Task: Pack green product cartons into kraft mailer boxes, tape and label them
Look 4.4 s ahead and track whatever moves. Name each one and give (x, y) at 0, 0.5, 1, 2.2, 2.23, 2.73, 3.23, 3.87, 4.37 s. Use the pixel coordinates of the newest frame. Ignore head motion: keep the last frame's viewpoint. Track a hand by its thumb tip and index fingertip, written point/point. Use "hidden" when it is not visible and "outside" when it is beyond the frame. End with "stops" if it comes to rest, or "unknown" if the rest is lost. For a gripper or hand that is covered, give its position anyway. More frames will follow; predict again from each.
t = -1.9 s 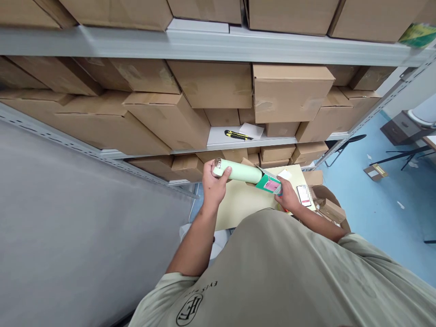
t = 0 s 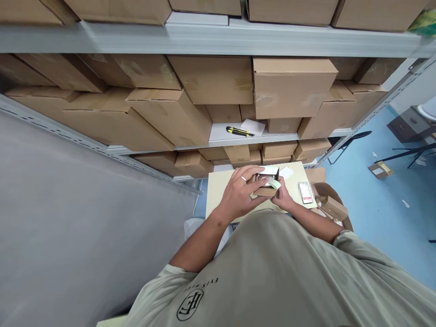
green product carton: (268, 189) (270, 189) (272, 188) (266, 186) (266, 186) (266, 188) (270, 190) (246, 186) (242, 201)
left hand: (271, 194)/(269, 183) (266, 186)/(272, 184) (269, 186)/(276, 187) (262, 186)/(270, 174) (261, 187)/(271, 175) (267, 192)/(271, 181) (277, 196)/(277, 174) (239, 182)/(234, 177) (244, 189)/(233, 187)

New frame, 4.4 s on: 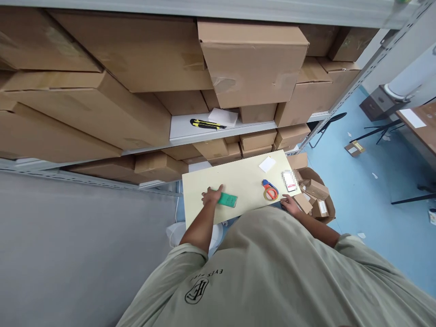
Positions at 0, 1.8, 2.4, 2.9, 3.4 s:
green product carton: (225, 199) (198, 189) stops
left hand: (225, 187)/(213, 186) (232, 213)/(217, 204) (225, 222)/(208, 216) (205, 236)/(199, 233) (208, 256)/(204, 256)

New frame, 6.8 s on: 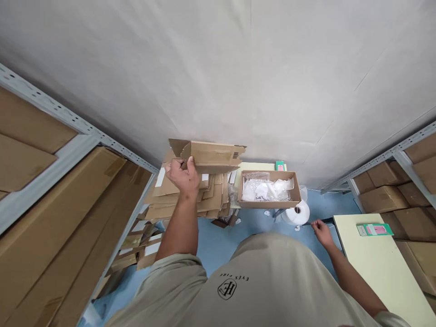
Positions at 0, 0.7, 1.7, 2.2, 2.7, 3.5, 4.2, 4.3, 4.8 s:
kraft mailer box: (206, 157) (268, 174) (428, 273) outside (433, 292) (414, 284) (413, 290) (411, 289) (401, 284)
left hand: (190, 159)/(186, 165) (276, 200)/(278, 206) (431, 286)/(422, 252) outside/(429, 298) (408, 279)/(394, 279) (394, 267)/(384, 268) (394, 291)/(432, 303) (387, 291)/(422, 303) (374, 276)/(405, 282)

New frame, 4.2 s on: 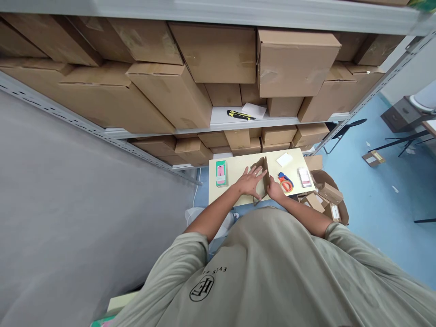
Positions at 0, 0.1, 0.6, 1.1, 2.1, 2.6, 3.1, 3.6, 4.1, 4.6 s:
kraft mailer box: (260, 178) (259, 178) (258, 181) (259, 181) (256, 182) (258, 181) (257, 182) (251, 176) (252, 180) (251, 183)
left hand: (262, 196)/(265, 171) (262, 200)/(266, 175) (255, 200)/(257, 175) (258, 193)/(256, 164) (261, 180)/(256, 167) (261, 177)/(256, 166) (254, 190)/(267, 179) (248, 185)/(255, 167) (257, 190)/(257, 172) (256, 193)/(256, 177)
right hand: (268, 186)/(269, 176) (268, 186)/(269, 176) (271, 187)/(271, 177) (271, 187)/(268, 179) (263, 190)/(263, 178) (257, 200)/(256, 184) (264, 199)/(259, 188) (266, 197)/(265, 180) (287, 185)/(292, 178) (286, 184)/(290, 183)

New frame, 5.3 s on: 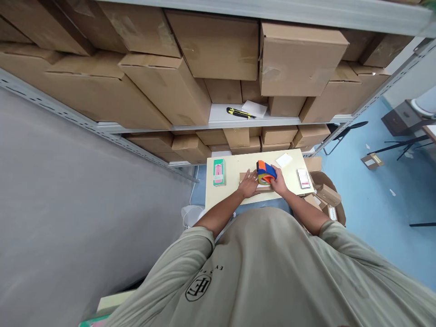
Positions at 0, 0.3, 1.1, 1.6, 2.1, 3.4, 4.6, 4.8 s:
blue and orange tape dispenser: (266, 173) (265, 173) (260, 176) (260, 177) (259, 177) (257, 181) (295, 172) (297, 173)
left hand: (260, 192)/(262, 177) (247, 174)/(248, 173) (246, 172)/(244, 174) (222, 172)/(220, 174) (236, 181)/(234, 184) (251, 199)/(246, 172) (249, 194)/(251, 172) (248, 194)/(250, 173)
right hand: (271, 177)/(272, 163) (270, 179)/(270, 164) (269, 182)/(265, 167) (269, 181)/(265, 168) (268, 182)/(265, 169) (267, 184)/(262, 172) (305, 171)/(297, 164) (307, 173)/(299, 166)

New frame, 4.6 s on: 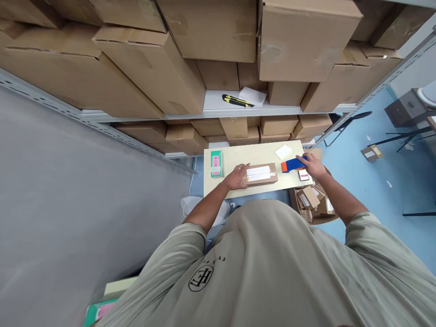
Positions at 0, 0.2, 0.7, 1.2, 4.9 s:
blue and orange tape dispenser: (294, 164) (296, 166) (293, 168) (288, 170) (288, 177)
left hand: (247, 186)/(249, 164) (246, 186)/(248, 165) (246, 186)/(249, 164) (249, 188)/(251, 162) (251, 172)/(247, 172)
right hand: (304, 163)/(296, 156) (306, 165)/(298, 158) (303, 169)/(292, 161) (295, 173)/(285, 165) (267, 182)/(268, 181)

